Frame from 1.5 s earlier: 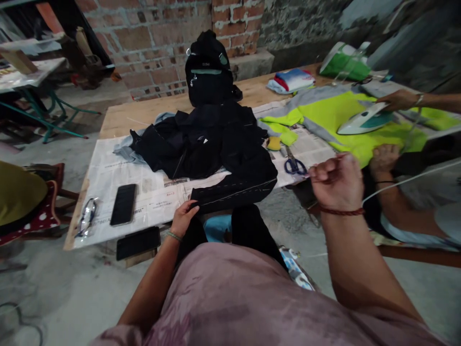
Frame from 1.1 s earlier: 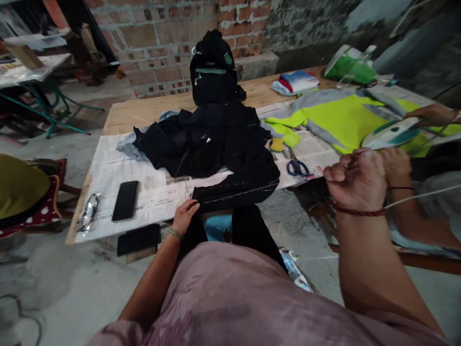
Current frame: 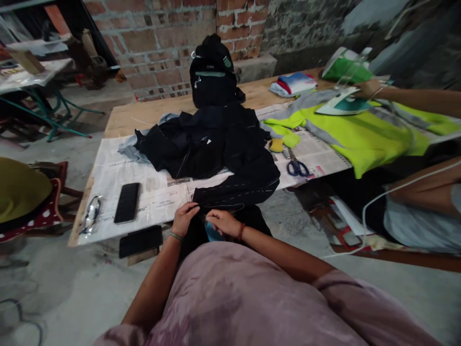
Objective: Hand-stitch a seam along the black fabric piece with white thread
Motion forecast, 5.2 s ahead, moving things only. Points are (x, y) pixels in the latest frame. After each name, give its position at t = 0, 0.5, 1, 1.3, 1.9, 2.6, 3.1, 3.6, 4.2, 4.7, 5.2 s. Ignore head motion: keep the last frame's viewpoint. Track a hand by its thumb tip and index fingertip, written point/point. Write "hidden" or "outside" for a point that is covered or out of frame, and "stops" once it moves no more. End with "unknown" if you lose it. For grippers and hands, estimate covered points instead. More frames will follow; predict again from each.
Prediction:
needle with white thread: (206, 216) (201, 209) (201, 209) (201, 209) (202, 207) stops
right hand: (208, 219)/(208, 221) (204, 213)/(204, 216) (203, 213)/(202, 216) (203, 211)/(203, 215) (204, 210)/(204, 214) stops

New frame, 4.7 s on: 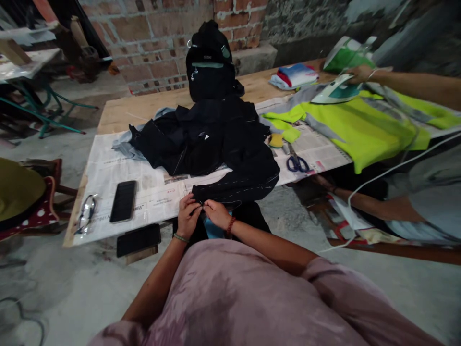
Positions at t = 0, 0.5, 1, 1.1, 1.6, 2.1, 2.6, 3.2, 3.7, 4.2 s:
right hand: (204, 206)/(202, 211) (203, 207)/(202, 211) (203, 207)/(202, 212) (203, 208)/(202, 212) (204, 207)/(200, 209) (204, 210)/(204, 213) (203, 208)/(202, 213) (197, 198)/(197, 201) (197, 201)/(197, 203) (196, 196)/(196, 197)

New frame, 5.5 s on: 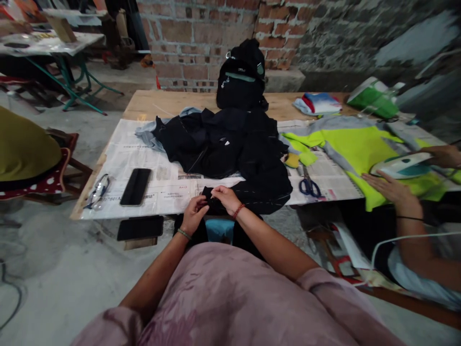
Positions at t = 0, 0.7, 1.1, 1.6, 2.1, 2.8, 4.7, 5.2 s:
needle with white thread: (211, 195) (213, 198) (213, 191) (201, 192) (239, 160) (243, 166) (229, 191) (230, 193)
left hand: (206, 206)/(207, 199) (210, 210)/(212, 209) (210, 215)/(210, 200) (208, 209)/(209, 206) stops
right hand: (212, 192)/(212, 193) (213, 192)/(214, 193) (213, 185)/(213, 186) (207, 185)/(204, 186) (247, 141)/(239, 142) (250, 155)/(243, 153) (245, 183)/(242, 181) (246, 184)/(241, 182)

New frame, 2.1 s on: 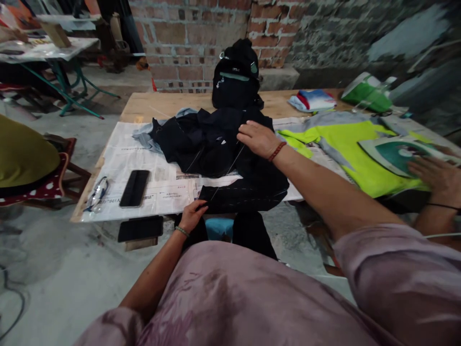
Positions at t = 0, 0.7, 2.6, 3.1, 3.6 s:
needle with white thread: (236, 159) (240, 164) (228, 189) stops
right hand: (242, 139)/(235, 141) (247, 153)/(240, 151) (244, 181)/(240, 179) stops

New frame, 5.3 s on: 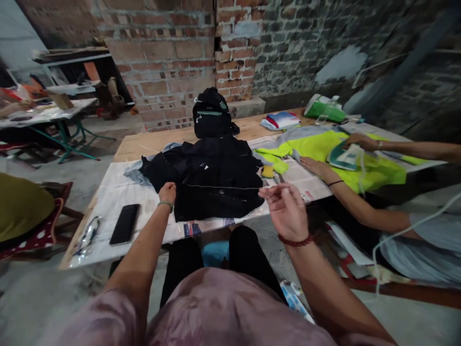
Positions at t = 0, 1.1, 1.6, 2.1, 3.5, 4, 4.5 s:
needle with white thread: (238, 188) (224, 190) (224, 191) (219, 190) stops
left hand: (177, 185)/(178, 184) (173, 216)/(176, 219) (175, 217)/(177, 216) (180, 212)/(176, 203) (178, 214)/(176, 204) (176, 218)/(177, 208) (177, 214)/(177, 205)
right hand: (285, 190)/(283, 187) (249, 191)/(247, 190) (248, 192)/(246, 191) stops

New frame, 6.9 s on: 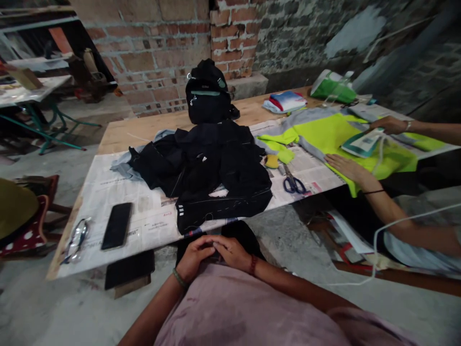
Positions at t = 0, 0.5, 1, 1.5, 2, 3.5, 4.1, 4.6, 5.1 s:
black jacket with white stitching: (217, 173) (217, 173) (217, 172) (219, 173) (218, 175) (208, 167) (208, 176) (201, 177) (215, 171)
left hand: (214, 249)/(217, 241) (211, 246)/(212, 246) (170, 227)/(169, 228) (188, 229)/(187, 230) (200, 236)/(198, 236) (168, 206)/(166, 206) (168, 223)/(168, 223) stops
right hand: (215, 244)/(205, 241) (212, 250)/(201, 239) (249, 208)/(245, 198) (259, 219)/(253, 219) (260, 217)/(253, 216) (250, 198)/(244, 197) (185, 178)/(179, 176) (206, 135)/(205, 134) (273, 171)/(273, 171)

